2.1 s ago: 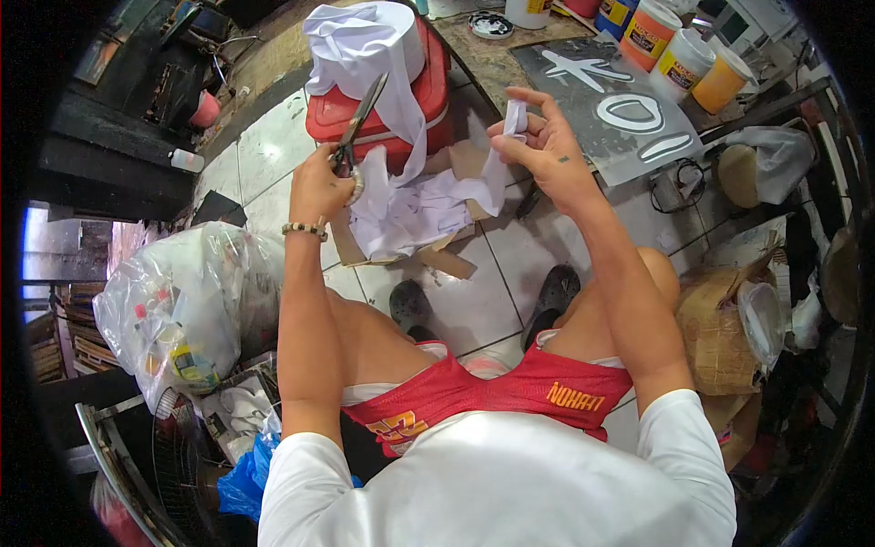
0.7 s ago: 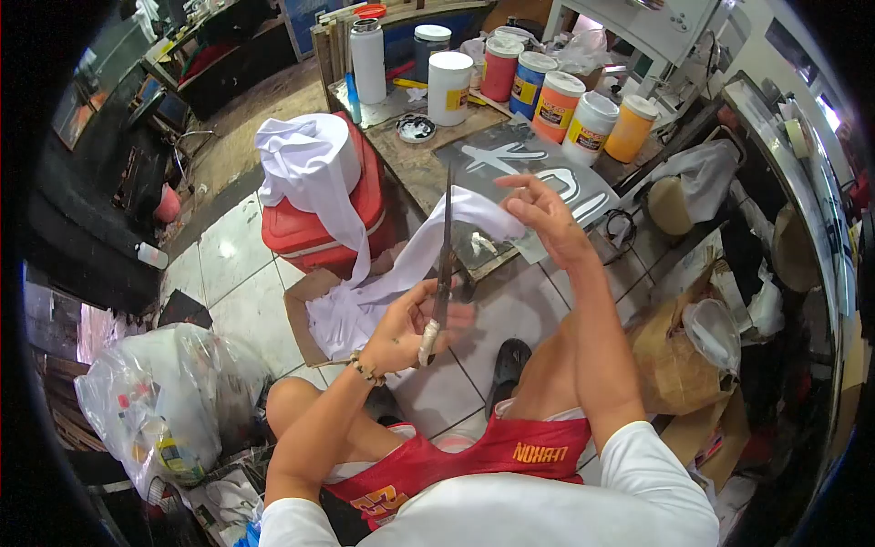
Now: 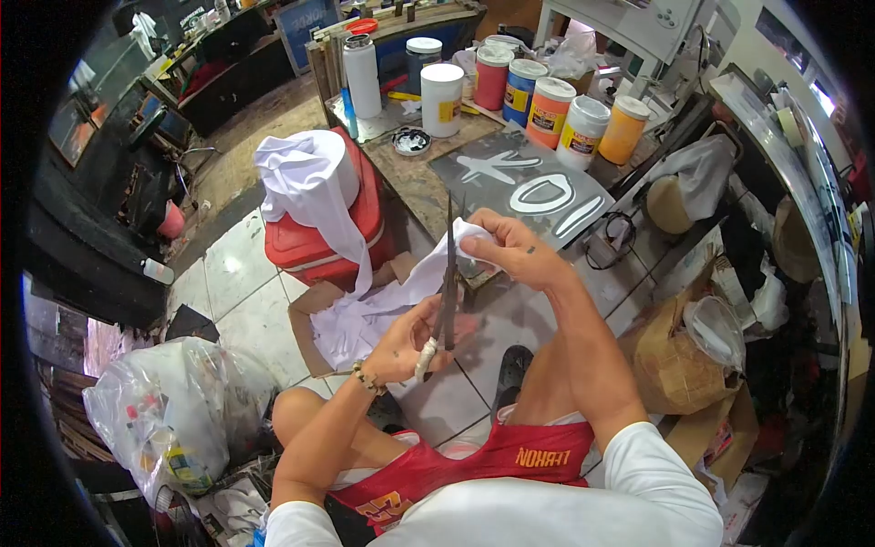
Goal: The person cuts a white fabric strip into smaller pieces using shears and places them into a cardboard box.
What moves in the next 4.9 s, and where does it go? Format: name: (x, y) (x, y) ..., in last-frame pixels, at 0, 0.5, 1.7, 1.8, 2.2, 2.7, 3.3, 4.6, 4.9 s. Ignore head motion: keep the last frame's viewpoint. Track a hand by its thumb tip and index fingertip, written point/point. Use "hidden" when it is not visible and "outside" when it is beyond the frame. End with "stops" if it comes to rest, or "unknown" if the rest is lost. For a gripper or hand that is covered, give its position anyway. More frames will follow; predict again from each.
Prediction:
metal shears with wrapped handle: (447, 293) (452, 286) (390, 252) (382, 248) (315, 245) (338, 247) (454, 295) (456, 303) (456, 303)
long white fabric strip: (355, 253) (353, 249) (341, 241) (341, 241) (339, 247) (348, 250) (343, 258) (361, 250) (374, 256)
left hand: (453, 355)/(457, 295) (456, 359)/(461, 298) (428, 303)/(399, 258) (416, 295)/(388, 256) (311, 288)/(301, 259) (355, 292)/(348, 256) (454, 345)/(469, 303) (460, 365)/(465, 300) (459, 365)/(465, 307)
right hand: (465, 242)/(460, 240) (466, 237)/(450, 237) (415, 278)/(409, 267) (408, 284)/(399, 272) (421, 263)/(420, 229) (456, 229)/(455, 198) (500, 225)/(494, 204) (510, 270)/(487, 242) (493, 260)/(480, 248)

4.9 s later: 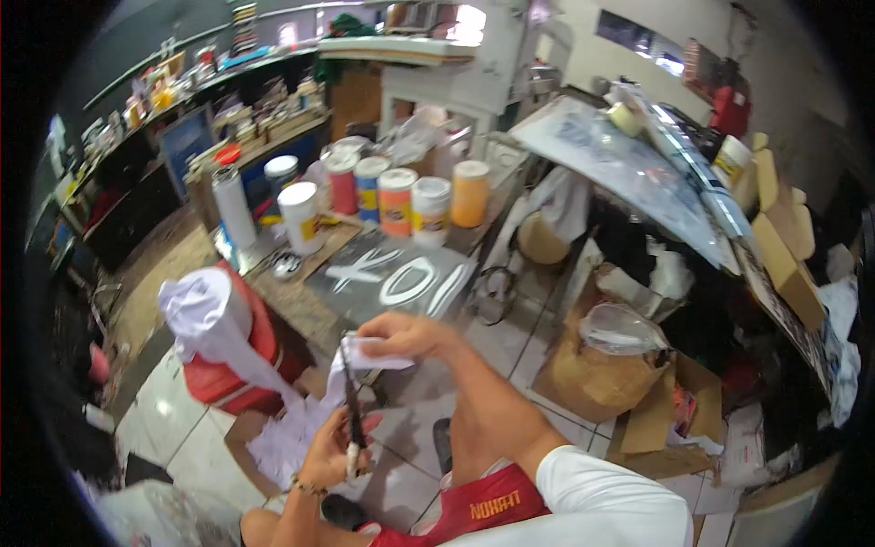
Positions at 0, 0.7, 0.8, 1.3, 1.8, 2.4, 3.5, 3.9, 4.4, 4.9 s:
metal shears with wrapped handle: (351, 402) (329, 392) (336, 396) (337, 391) (333, 393) (275, 373) (345, 409) (336, 392) (331, 393) (342, 398)
long white fabric strip: (271, 380) (274, 377) (274, 380) (275, 376) (257, 382) (236, 376) (260, 392) (257, 391) (257, 382) (257, 378)
left hand: (371, 452)/(361, 403) (337, 423)/(345, 392) (337, 416)/(351, 399) (362, 436)/(349, 397) (338, 424)/(344, 392) (317, 403)/(287, 376) (352, 454)/(366, 412) (358, 434)/(353, 391) (337, 424)/(341, 395) (362, 453)/(353, 401)
right hand: (365, 359)/(355, 350) (334, 368)/(317, 366) (337, 356)/(317, 353) (337, 364)/(324, 360) (335, 375)/(320, 373) (306, 399)/(302, 400) (362, 306)/(352, 274) (367, 334)/(353, 318) (364, 333)/(353, 317) (343, 350)/(343, 354)

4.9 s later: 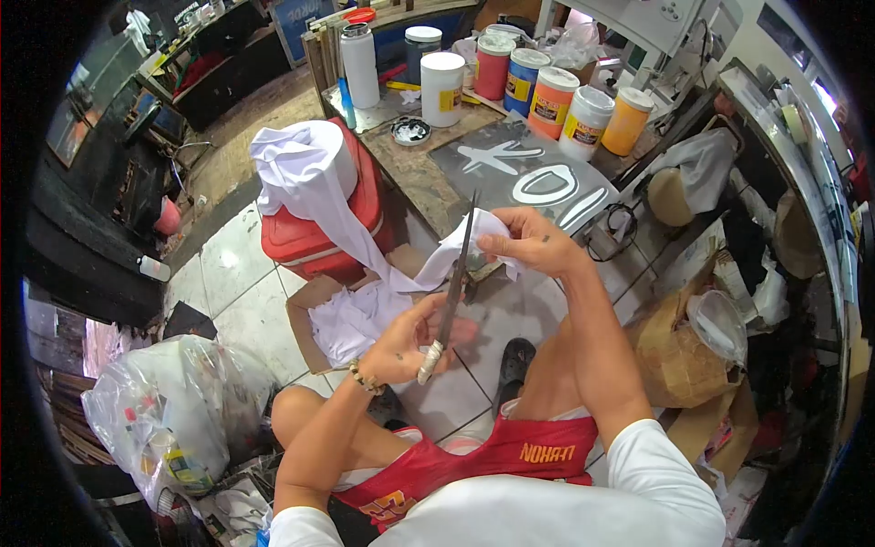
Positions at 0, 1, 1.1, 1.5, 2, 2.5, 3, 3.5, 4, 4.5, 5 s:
metal shears with wrapped handle: (454, 290) (451, 291) (454, 285) (450, 286) (443, 275) (379, 239) (332, 239) (292, 240) (460, 298) (448, 281) (454, 283)
long white fabric strip: (358, 243) (344, 248) (335, 246) (312, 254) (309, 255) (304, 250) (292, 221) (342, 273) (352, 259) (365, 254) (371, 242)
left hand: (456, 361)/(462, 297) (453, 351)/(463, 291) (457, 352)/(459, 290) (453, 347)/(457, 288) (445, 344)/(447, 284) (406, 295)/(371, 256) (333, 288)/(322, 256) (318, 268)/(302, 244) (454, 357)/(474, 312) (448, 325)/(457, 285) (458, 360)/(466, 293)
right hand: (480, 235)/(473, 240) (457, 241)/(441, 244) (457, 239)/(440, 240) (447, 248)/(432, 257) (443, 244)/(429, 256) (413, 258)/(405, 261) (403, 265)/(398, 239) (429, 226)/(439, 189) (502, 191)/(499, 167) (504, 244)/(488, 198) (480, 227)/(458, 218)

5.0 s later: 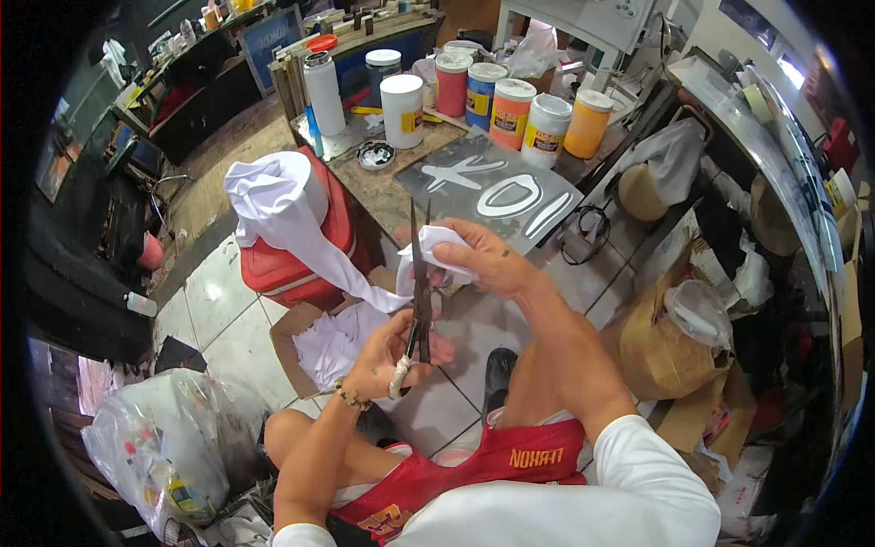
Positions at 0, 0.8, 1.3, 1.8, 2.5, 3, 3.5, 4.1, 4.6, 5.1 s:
metal shears with wrapped handle: (420, 301) (416, 299) (374, 281) (339, 270) (282, 278) (442, 322) (412, 302) (425, 304) (418, 304) (411, 299)
long white fabric strip: (336, 269) (335, 271) (328, 264) (313, 247) (327, 285) (333, 277) (329, 272) stops
left hand: (430, 374)/(434, 310) (426, 361)/(428, 308) (405, 324)/(380, 281) (369, 311)/(350, 278) (295, 312)/(284, 294) (437, 373)/(453, 338) (421, 357)/(421, 306) (430, 367)/(434, 312) (418, 352)/(429, 309) (423, 355)/(424, 303)
right hand: (435, 247)/(417, 239) (427, 254)/(408, 248) (412, 278)/(403, 275) (375, 304)/(367, 307) (417, 246)/(412, 228) (472, 221)/(472, 180) (455, 268)/(436, 225) (439, 237)/(424, 232) (430, 248)/(411, 245) (422, 268)/(406, 266)

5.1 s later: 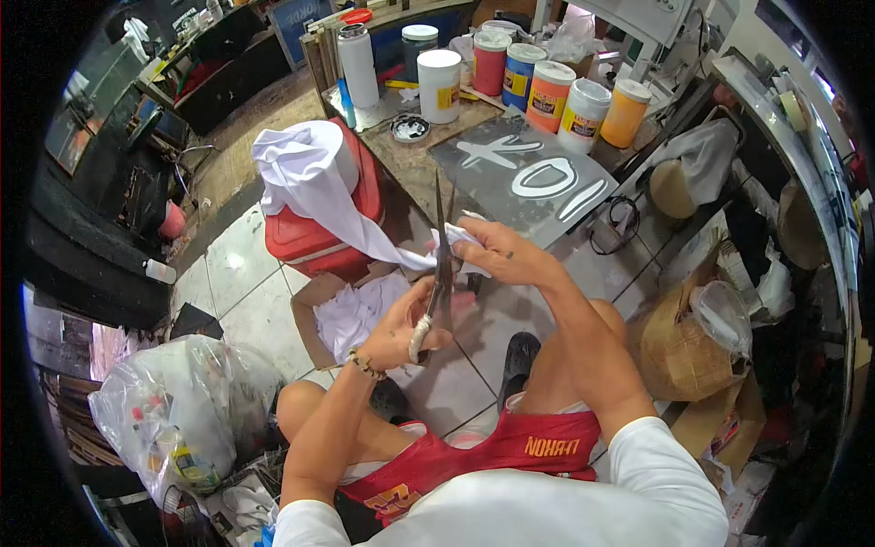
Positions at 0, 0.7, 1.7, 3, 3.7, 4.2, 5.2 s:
metal shears with wrapped handle: (443, 273) (373, 260) (300, 235) (433, 275) (457, 282) (459, 284) (450, 282)
long white fabric strip: (358, 232) (333, 241) (353, 248) (375, 230) (369, 233) (364, 229) (352, 222)
left hand: (451, 331)/(455, 279) (405, 284)/(382, 246) (323, 270)/(302, 249) (444, 322)/(442, 278) (466, 343)/(469, 284) (463, 346)/(470, 293) (457, 330)/(464, 286)
right hand: (457, 242)/(440, 238) (406, 270)/(394, 275) (456, 231)/(455, 184) (535, 193)/(542, 187) (516, 207)/(518, 185) (495, 219)/(486, 216) (467, 250)/(439, 238)

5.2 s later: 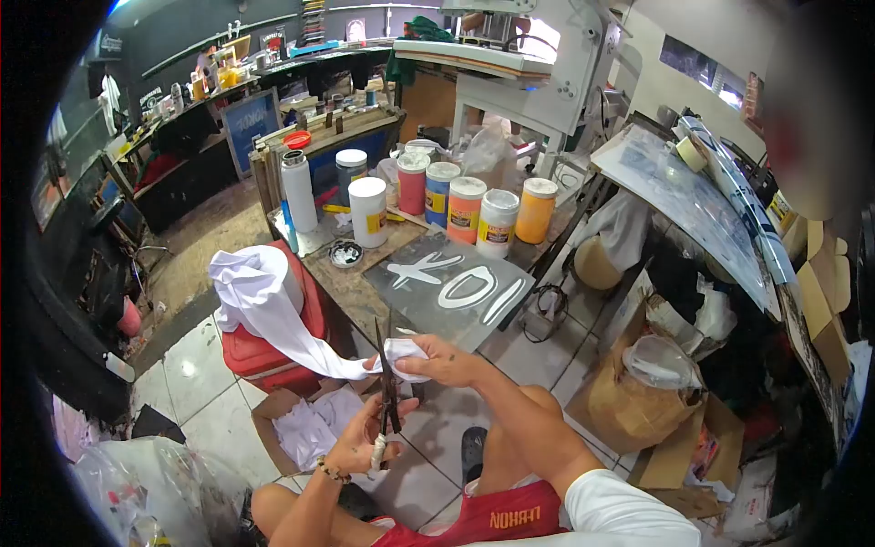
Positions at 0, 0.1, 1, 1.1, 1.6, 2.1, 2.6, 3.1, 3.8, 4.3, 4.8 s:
metal shears with wrapped handle: (388, 391) (389, 395) (368, 380) (352, 370) (313, 353) (274, 378) (328, 380) (404, 399) (393, 385) (398, 389) (395, 397)
long white fabric strip: (304, 347) (299, 346) (295, 349) (292, 348) (274, 337) (298, 353) (317, 339) (330, 334) (324, 351) (328, 347) (329, 346)
left hand: (400, 429)/(401, 393) (398, 430)/(401, 394) (389, 419)/(380, 382) (383, 413)/(367, 375) (337, 387)/(314, 362) (268, 409)/(259, 390) (349, 402)/(337, 368) (410, 445)/(410, 411) (403, 432)/(402, 390) (409, 436)/(407, 396) (405, 444)/(405, 392)
right hand: (397, 364)/(374, 356) (396, 356)/(376, 348) (387, 367)/(374, 362) (381, 369)/(371, 360) (351, 380)/(342, 370) (386, 358)/(379, 328) (433, 294)/(436, 292) (456, 278)/(466, 290) (439, 323)/(440, 303) (440, 317)/(431, 315) (425, 349)/(423, 348)

